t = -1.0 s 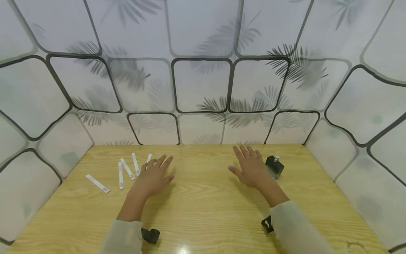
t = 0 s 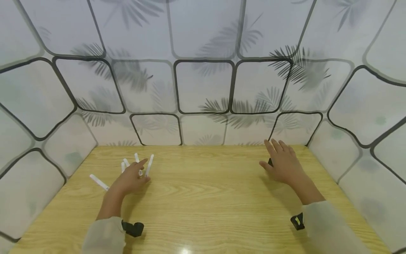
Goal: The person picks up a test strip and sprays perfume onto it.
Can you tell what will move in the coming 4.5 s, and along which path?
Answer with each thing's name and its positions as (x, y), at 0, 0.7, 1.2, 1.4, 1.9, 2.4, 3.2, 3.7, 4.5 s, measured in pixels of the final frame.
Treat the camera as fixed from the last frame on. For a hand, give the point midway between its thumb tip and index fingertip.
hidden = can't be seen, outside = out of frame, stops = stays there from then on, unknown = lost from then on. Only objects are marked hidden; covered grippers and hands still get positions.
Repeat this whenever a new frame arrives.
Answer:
right hand: (262, 151) (273, 161) (276, 164) (275, 164) (275, 167) (274, 166) (272, 164) stops

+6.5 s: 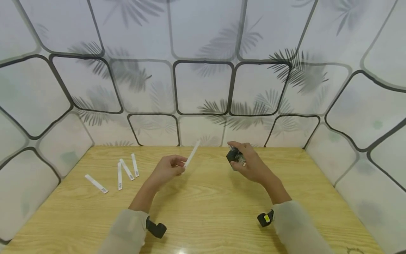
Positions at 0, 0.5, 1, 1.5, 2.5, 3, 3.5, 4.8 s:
dark glass perfume bottle: (235, 157) (228, 158) (225, 160) stops
white paper test strip: (192, 155) (204, 157) (206, 159) (206, 159) (207, 159) (206, 159) (206, 159) (201, 157)
left hand: (186, 164) (197, 167) (199, 169) (199, 169) (200, 169) (200, 169) (200, 169) (195, 167)
right hand: (229, 152) (222, 154) (220, 156) stops

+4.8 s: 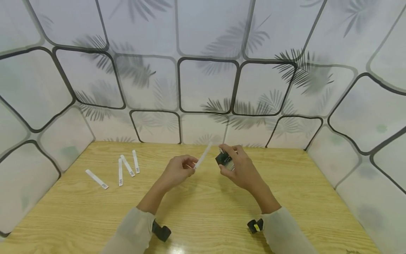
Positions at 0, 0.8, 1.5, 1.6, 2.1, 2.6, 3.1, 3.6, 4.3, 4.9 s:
white paper test strip: (203, 156) (190, 158) stops
white paper test strip: (97, 179) (97, 179) (97, 179) (97, 179) (97, 179) (97, 179) (97, 179) (97, 179) (102, 181) (108, 177)
left hand: (197, 166) (184, 163) (183, 163) (182, 162) (176, 162) (163, 163) (146, 165) (125, 171) (104, 177) (108, 180)

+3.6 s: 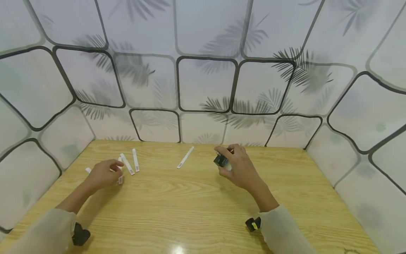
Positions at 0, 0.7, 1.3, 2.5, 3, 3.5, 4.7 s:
white paper test strip: (89, 170) (101, 179) (106, 175) (112, 173) (112, 166) (130, 160) (191, 161)
left hand: (124, 169) (104, 175) (108, 178) (107, 177) (110, 169) (128, 162) (188, 163)

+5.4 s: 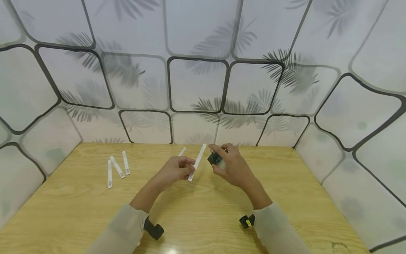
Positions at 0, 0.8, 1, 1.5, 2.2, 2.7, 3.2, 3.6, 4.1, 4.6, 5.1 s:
white paper test strip: (197, 162) (197, 162) (198, 162) (199, 163) (199, 163) (198, 163) (198, 163) (188, 159) (176, 157) stops
left hand: (195, 166) (196, 168) (196, 168) (198, 169) (197, 169) (197, 169) (196, 169) (187, 164) (174, 160) stops

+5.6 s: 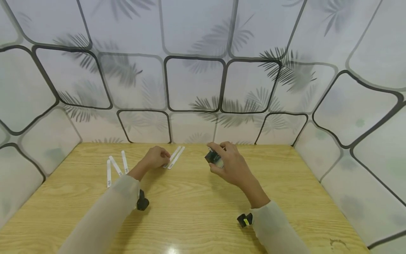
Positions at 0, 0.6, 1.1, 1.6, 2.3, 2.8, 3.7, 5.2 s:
white paper test strip: (108, 174) (108, 174) (108, 174) (108, 174) (108, 173) (107, 174) (114, 171) (176, 164)
left hand: (170, 159) (160, 159) (143, 162) (124, 169) (111, 175) (106, 175) (108, 177) (170, 167)

